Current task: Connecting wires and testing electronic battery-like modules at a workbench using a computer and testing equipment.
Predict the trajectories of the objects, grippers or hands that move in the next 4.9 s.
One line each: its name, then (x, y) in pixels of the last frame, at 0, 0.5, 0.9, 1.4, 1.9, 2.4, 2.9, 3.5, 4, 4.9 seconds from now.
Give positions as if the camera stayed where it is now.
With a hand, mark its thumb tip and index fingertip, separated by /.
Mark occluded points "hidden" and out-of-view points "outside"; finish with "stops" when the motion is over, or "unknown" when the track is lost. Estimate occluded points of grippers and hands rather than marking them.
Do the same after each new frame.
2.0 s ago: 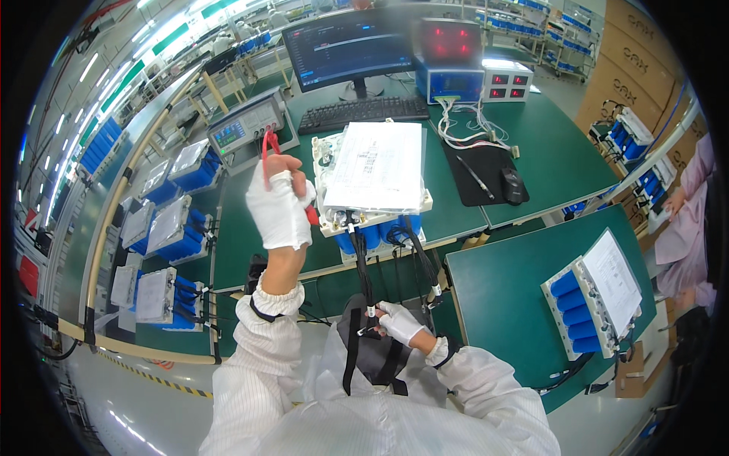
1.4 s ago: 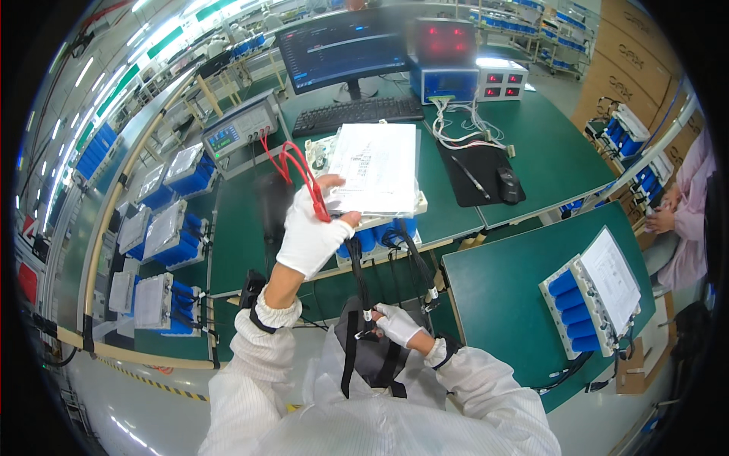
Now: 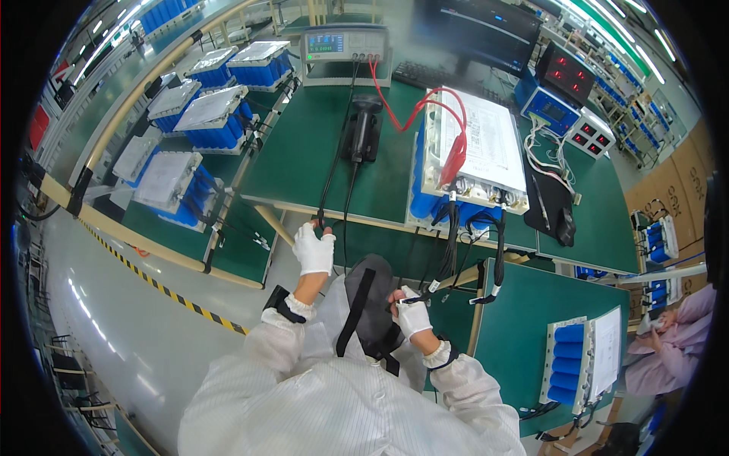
black test probe lead: (319, 229) (313, 272) (342, 296) (342, 292) (343, 292) (343, 294) (348, 294) (337, 285) (340, 286) (345, 288)
black wire harness with white labels: (448, 253) (431, 251) (437, 253) (431, 256) (435, 254) stops
left hand: (327, 230)/(316, 223) (323, 267)/(324, 267) (342, 274)/(347, 271) (339, 268)/(347, 266) (339, 268)/(347, 266) (333, 269)/(344, 269) (337, 270)/(345, 271) (331, 262)/(338, 260) (336, 267)/(342, 264) (341, 265)/(348, 264)
right hand: (396, 294)/(392, 302) (388, 294)/(380, 303) (382, 301)/(376, 316) (380, 295)/(366, 307) (373, 302)/(367, 316) (373, 305)/(373, 305) (378, 302)/(378, 304) (572, 224)/(585, 224) (556, 226)/(569, 217) (503, 269)/(510, 265)

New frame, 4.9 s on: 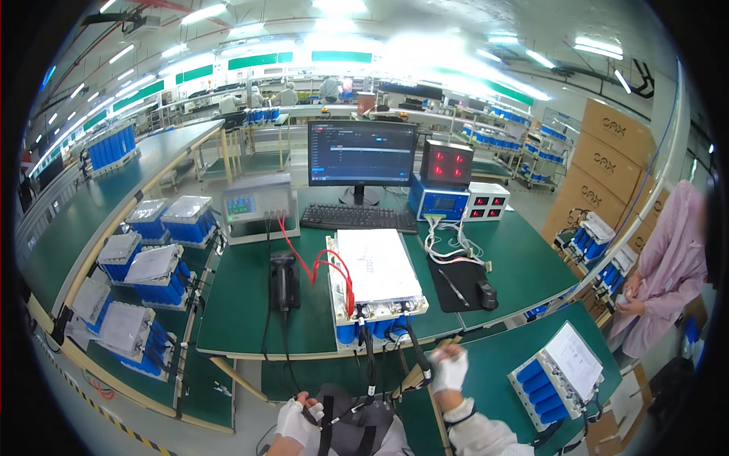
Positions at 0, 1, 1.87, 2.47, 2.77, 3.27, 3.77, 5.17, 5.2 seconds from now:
red alligator-clip test lead: (350, 300) (350, 300) (350, 300) (350, 300) (350, 300) (348, 278) (373, 300) stops
black test probe lead: (309, 415) (333, 418) (337, 415) (332, 405) (333, 418) hidden hidden (289, 418) (291, 418)
black wire harness with white labels: (371, 363) (361, 361) (357, 365) (350, 366) (346, 369) (351, 364) (351, 364) (366, 366) (366, 365)
left hand: (298, 397)/(304, 395) (343, 422)/(343, 418) (340, 414)/(344, 410) (341, 409)/(341, 406) (345, 429)/(339, 414) (343, 265)/(357, 265) (350, 268)/(366, 283) (290, 409)/(284, 399) (291, 410)/(286, 399)
right hand: (442, 354)/(446, 349) (342, 434)/(340, 435) (357, 430)/(343, 415) (356, 413)/(358, 415) (366, 404)/(367, 402) (370, 402)/(369, 395) (362, 404)/(354, 409) (358, 411)/(354, 422) (356, 412)/(353, 422)

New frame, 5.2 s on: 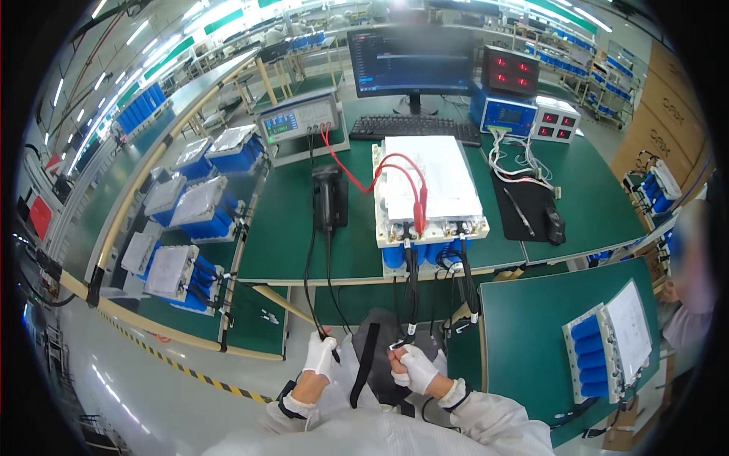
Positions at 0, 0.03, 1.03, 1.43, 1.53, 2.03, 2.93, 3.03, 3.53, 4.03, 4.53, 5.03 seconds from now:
black test probe lead: (330, 348) (332, 348) (343, 349) (347, 351) (347, 351) (352, 354) (353, 351) (349, 351) (354, 350) (356, 354) (358, 349) (367, 352)
left hand: (332, 339)/(328, 327) (333, 340)/(329, 327) (338, 327)/(343, 321) (345, 331)/(349, 324) (345, 332)/(349, 325) (341, 335)/(348, 330) (347, 331)/(350, 324) (343, 329)/(347, 324) (352, 334)/(353, 323) (353, 336)/(353, 327) (352, 330)/(356, 325) (360, 327)/(363, 325)
right hand: (401, 346)/(396, 357) (399, 347)/(394, 357) (398, 345)/(391, 352) (388, 354)/(380, 366) (382, 360)/(378, 375) (377, 367)/(379, 366) (444, 321)/(445, 316) (493, 293)/(495, 287) (544, 228)/(560, 215) (545, 228)/(554, 215) (549, 242)/(560, 232) (390, 352)/(381, 353)

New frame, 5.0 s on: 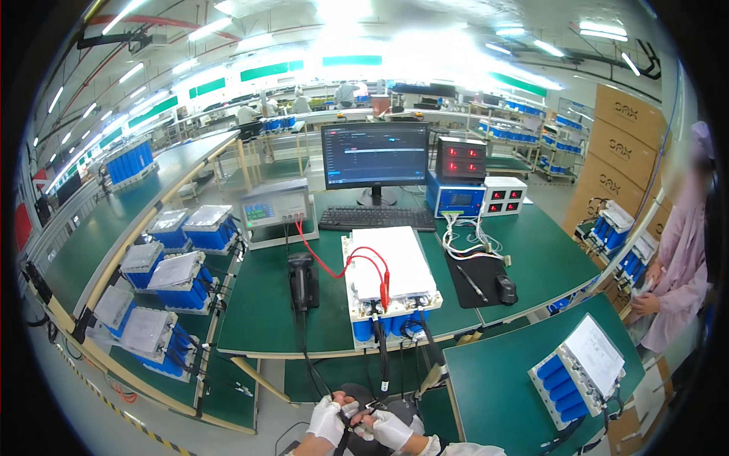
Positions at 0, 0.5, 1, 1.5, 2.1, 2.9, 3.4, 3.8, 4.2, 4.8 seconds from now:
red alligator-clip test lead: (385, 295) (385, 295) (385, 295) (385, 295) (385, 295) (385, 295) (384, 288) (410, 291) stops
black test probe lead: (344, 417) (289, 391) hidden hidden hidden hidden hidden hidden hidden (290, 385)
left hand: (335, 395)/(338, 394) (309, 398)/(292, 381) (357, 399)/(358, 400) (358, 404)/(360, 403) (358, 397)/(358, 395) (347, 376)/(348, 368) (371, 262)/(383, 272) (406, 267)/(407, 270) (299, 341)/(283, 326) (297, 379)/(298, 384)
right hand: (366, 415)/(357, 418) (363, 426)/(362, 432) (373, 427)/(363, 412) (375, 427)/(365, 411) (381, 407)/(379, 407) (394, 399)/(393, 391) (391, 404)/(382, 403) (389, 403)/(380, 402) (386, 403)/(380, 413) (380, 405)/(376, 418)

